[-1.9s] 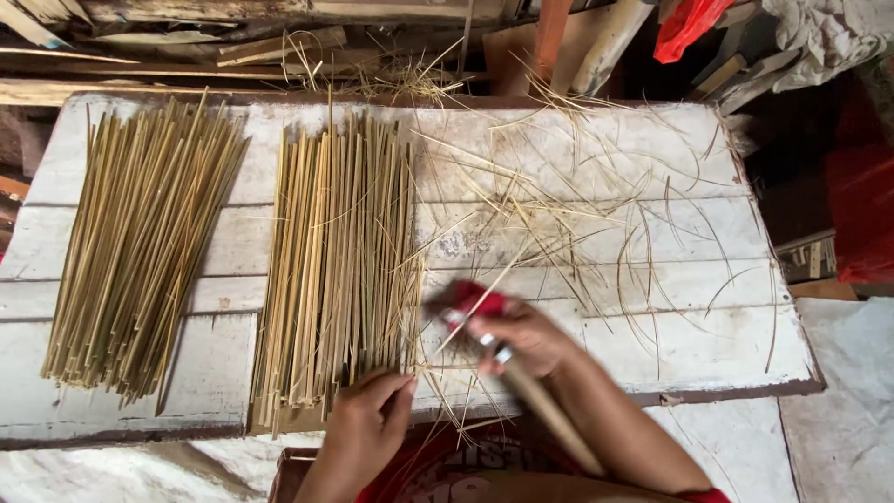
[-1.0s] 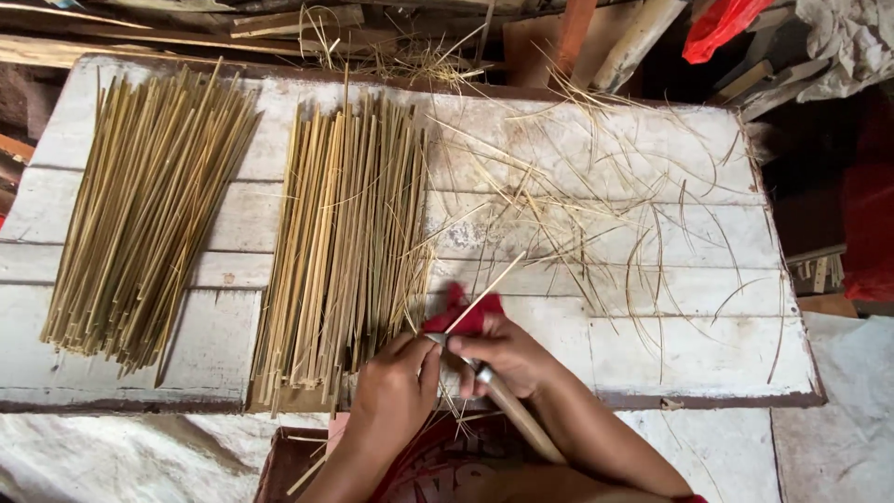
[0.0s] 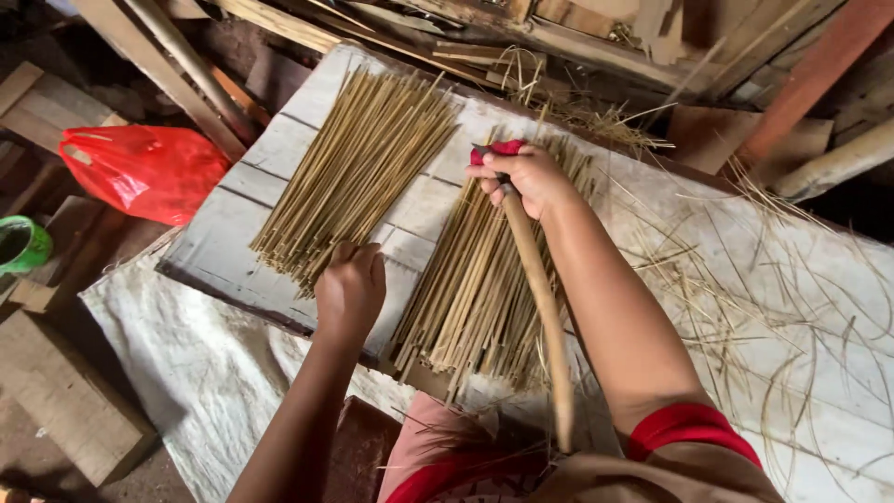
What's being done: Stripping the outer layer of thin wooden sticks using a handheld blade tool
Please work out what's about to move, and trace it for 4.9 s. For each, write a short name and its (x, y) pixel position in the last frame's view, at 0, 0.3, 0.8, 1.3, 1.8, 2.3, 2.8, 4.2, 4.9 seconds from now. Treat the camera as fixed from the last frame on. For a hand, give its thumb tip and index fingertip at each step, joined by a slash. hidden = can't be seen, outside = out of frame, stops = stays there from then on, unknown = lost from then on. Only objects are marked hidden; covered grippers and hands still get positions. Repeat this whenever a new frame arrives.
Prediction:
knife with long wooden handle: (538, 286) (562, 300) (691, 447) (681, 475) (696, 483) (715, 460) (742, 490) (661, 460) (753, 458)
thin bamboo stick: hidden hidden hidden hidden (546, 311) (671, 355) (704, 380) (608, 365) (620, 376)
left hand: (379, 261)/(376, 255) (367, 223)/(358, 222) (429, 229)/(402, 227) (484, 302)/(467, 286) (529, 337)/(529, 322) (566, 353)/(547, 334) (629, 418)/(628, 377) (562, 398)/(570, 389) (561, 410)/(574, 394)
right hand: (484, 163)/(490, 163) (505, 192)/(506, 188) (675, 364)/(661, 341) (660, 403)/(654, 389) (698, 388)/(641, 353) (708, 360)/(681, 329) (749, 388)/(717, 359) (627, 385)/(609, 368) (712, 349)/(689, 313)

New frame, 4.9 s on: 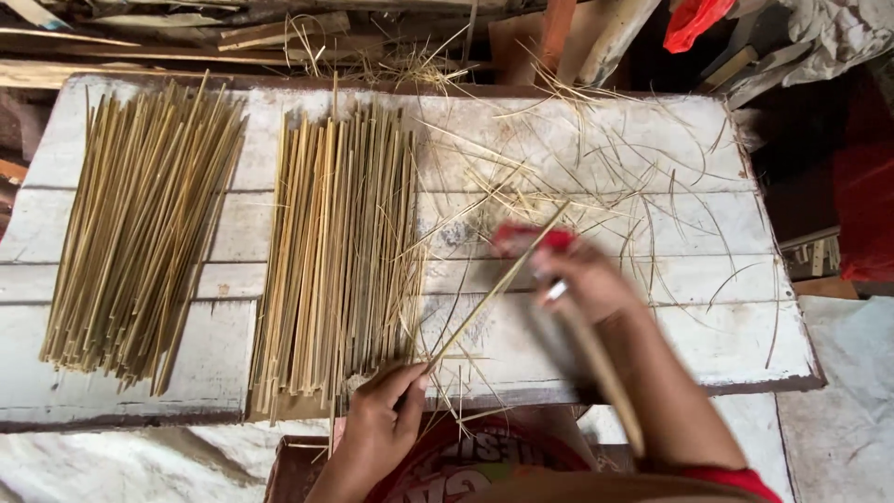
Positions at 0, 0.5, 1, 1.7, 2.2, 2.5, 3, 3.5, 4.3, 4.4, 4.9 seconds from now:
knife with long wooden handle: (590, 347) (588, 344) (646, 308) (545, 388) (580, 343) (586, 329) (554, 353) (568, 353) (576, 355) (603, 329) (593, 348)
thin bamboo stick: (468, 321) (446, 321) (457, 324) (464, 320) (457, 311) (457, 321) (452, 320) (445, 330) (454, 351) (470, 334) (453, 344)
left hand: (423, 380)/(432, 358) (418, 373)/(430, 354) (412, 394)/(428, 382) (422, 380)/(436, 365) (414, 372)/(422, 359) (408, 377)/(417, 365) (409, 370)/(413, 358) (419, 380)/(426, 346) (423, 395)/(445, 377) (422, 396)/(441, 373) (408, 399)/(420, 368)
right hand: (527, 263)/(508, 234) (553, 244)/(542, 221) (603, 202)/(588, 184) (516, 330)/(517, 301) (534, 250)/(514, 225) (532, 242)/(521, 222) (488, 277)/(470, 260) (530, 272)/(531, 250) (519, 276)/(496, 258) (543, 249)/(526, 225) (542, 266)/(525, 264)

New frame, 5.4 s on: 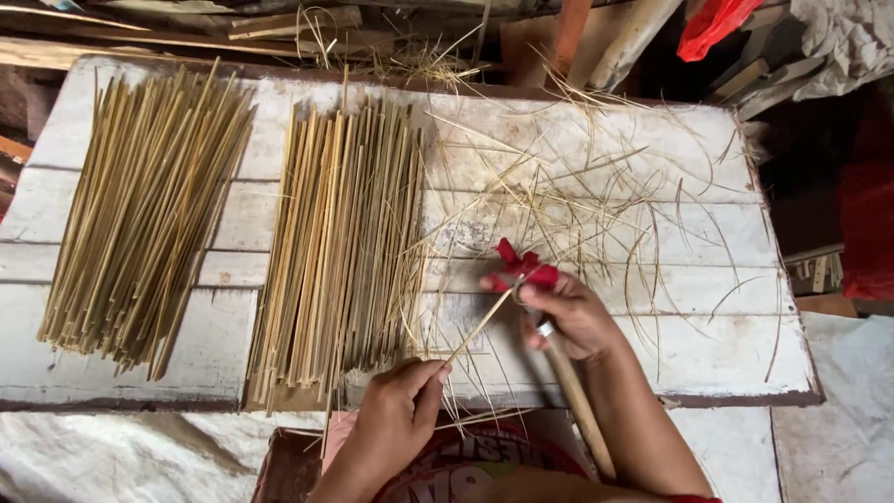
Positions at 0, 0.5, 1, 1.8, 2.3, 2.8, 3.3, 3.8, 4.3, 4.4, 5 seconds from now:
knife with long wooden handle: (567, 380) (581, 357) (519, 394) (596, 391) (585, 382) (516, 406) (532, 404) (509, 406) (555, 374) (601, 342) (585, 339)
thin bamboo stick: (429, 381) (408, 393) (407, 393) (315, 231) (440, 328) (440, 352) (450, 354) (446, 356) (445, 355) (444, 366) (455, 355)
left hand: (440, 379)/(449, 364) (432, 380)/(438, 375) (433, 375)/(432, 372) (345, 268)/(362, 255) (338, 373)/(364, 361) (433, 366)/(432, 350) (435, 380)/(442, 380) (435, 379)/(443, 374) (430, 389)/(438, 361) (427, 393)/(438, 366) (439, 380)/(450, 361)
right hand: (532, 287)/(522, 283) (526, 279)/(501, 255) (484, 334)/(458, 312) (571, 309)/(563, 292) (552, 289)/(527, 286) (467, 344)/(450, 335) (497, 324)/(483, 315) (467, 342)/(446, 320) (496, 305)/(474, 278) (547, 247)/(532, 232) (561, 230)/(560, 239)

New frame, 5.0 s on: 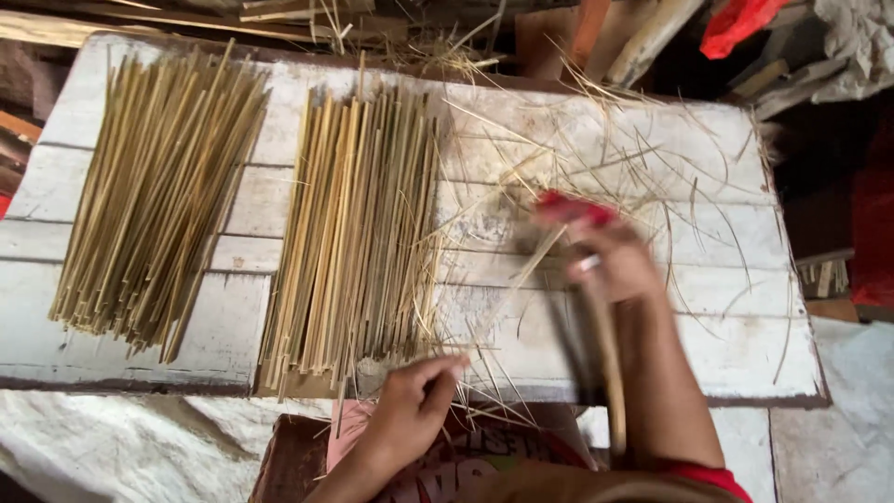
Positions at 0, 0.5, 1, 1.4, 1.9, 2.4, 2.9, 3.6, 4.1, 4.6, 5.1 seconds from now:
knife with long wooden handle: (603, 333) (590, 348) (598, 347) (545, 385) (543, 380) (572, 367) (555, 371) (552, 362) (519, 382) (589, 361) (587, 362)
thin bamboo stick: (471, 345) (472, 349) (464, 350) (455, 351) (432, 352) (439, 347) (421, 347) (426, 339) (404, 380) (422, 361) (441, 360)
left hand: (455, 369)/(466, 351) (452, 381)/(470, 377) (449, 379)/(452, 361) (444, 378)/(454, 366) (436, 350)/(439, 338) (434, 356)/(437, 346) (423, 347)/(422, 343) (427, 346)/(426, 345) (433, 343)/(432, 328) (425, 357)/(432, 352) (445, 363)/(447, 371)
right hand: (584, 223)/(581, 232) (543, 271)/(511, 244) (560, 262)/(547, 252) (503, 321)/(473, 287) (493, 314)/(472, 289) (519, 288)/(496, 259) (510, 298)/(494, 262) (506, 288)/(484, 275) (482, 315)/(470, 299) (549, 266)/(537, 259) (546, 278)/(529, 277)

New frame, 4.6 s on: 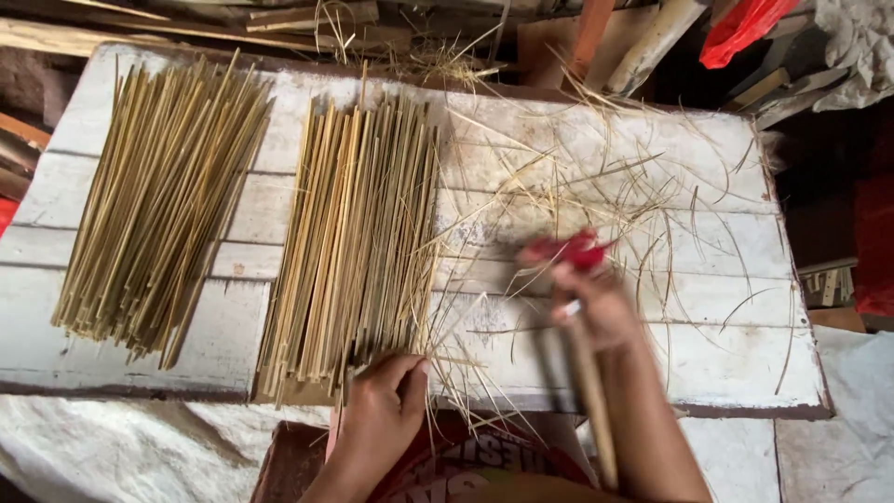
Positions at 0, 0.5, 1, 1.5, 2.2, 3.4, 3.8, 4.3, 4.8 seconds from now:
knife with long wooden handle: (587, 369) (584, 371) (525, 397) (578, 384) (604, 379) (647, 352) (602, 378) (644, 366) (585, 375)
thin bamboo stick: (419, 367) (438, 366) (412, 387) (418, 293) (495, 305) (515, 314) (505, 296) (518, 314) (511, 304)
left hand: (422, 364)/(428, 358) (442, 369)/(444, 377) (439, 364)/(443, 362) (416, 300)/(423, 297) (420, 354)/(432, 333) (423, 388)/(426, 386) (421, 375)/(425, 375) (424, 395)/(422, 400) (426, 383)/(424, 384)
right hand: (546, 273)/(535, 265) (543, 285)/(526, 284) (490, 331)/(471, 312) (553, 306)/(539, 274) (579, 281)/(556, 264) (618, 243)/(603, 244) (575, 277)/(566, 260) (608, 260)/(591, 246) (542, 295)/(520, 269)

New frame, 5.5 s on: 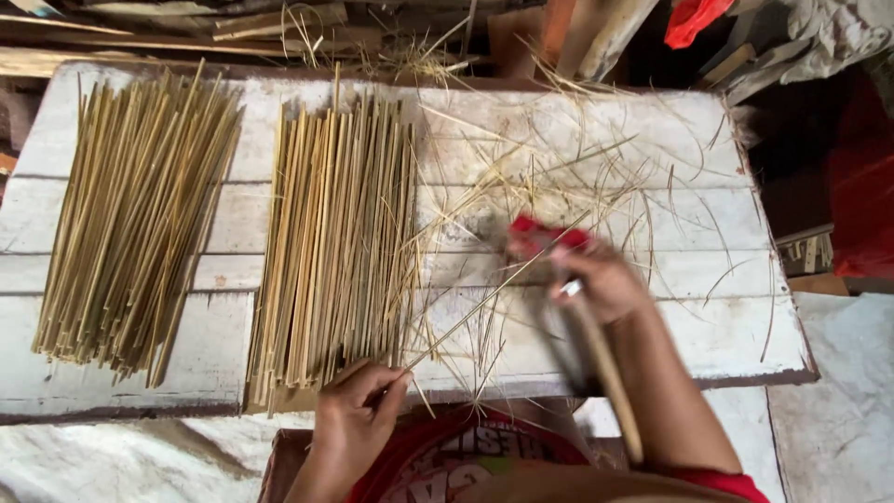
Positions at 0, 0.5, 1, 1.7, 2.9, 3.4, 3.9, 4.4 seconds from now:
knife with long wooden handle: (595, 344) (546, 375) (546, 374) (589, 353) (388, 299) (517, 321) (547, 367) (538, 378)
thin bamboo stick: (476, 309) (407, 361) (389, 385) (383, 389) (175, 221) hidden hidden hidden
left hand: (406, 382)/(403, 385) (404, 372)/(403, 370) (421, 365)/(425, 358) (407, 372)/(412, 365) (184, 241)/(191, 250) (200, 287)/(159, 271) (302, 299)/(307, 313) (310, 303)/(283, 293)
right hand: (547, 262)/(528, 248) (491, 310)/(472, 292) (491, 304)/(469, 276) (553, 260)/(536, 241) (275, 217)/(270, 208) (462, 235)/(445, 220) (510, 298)/(519, 307) (496, 314)/(482, 297)

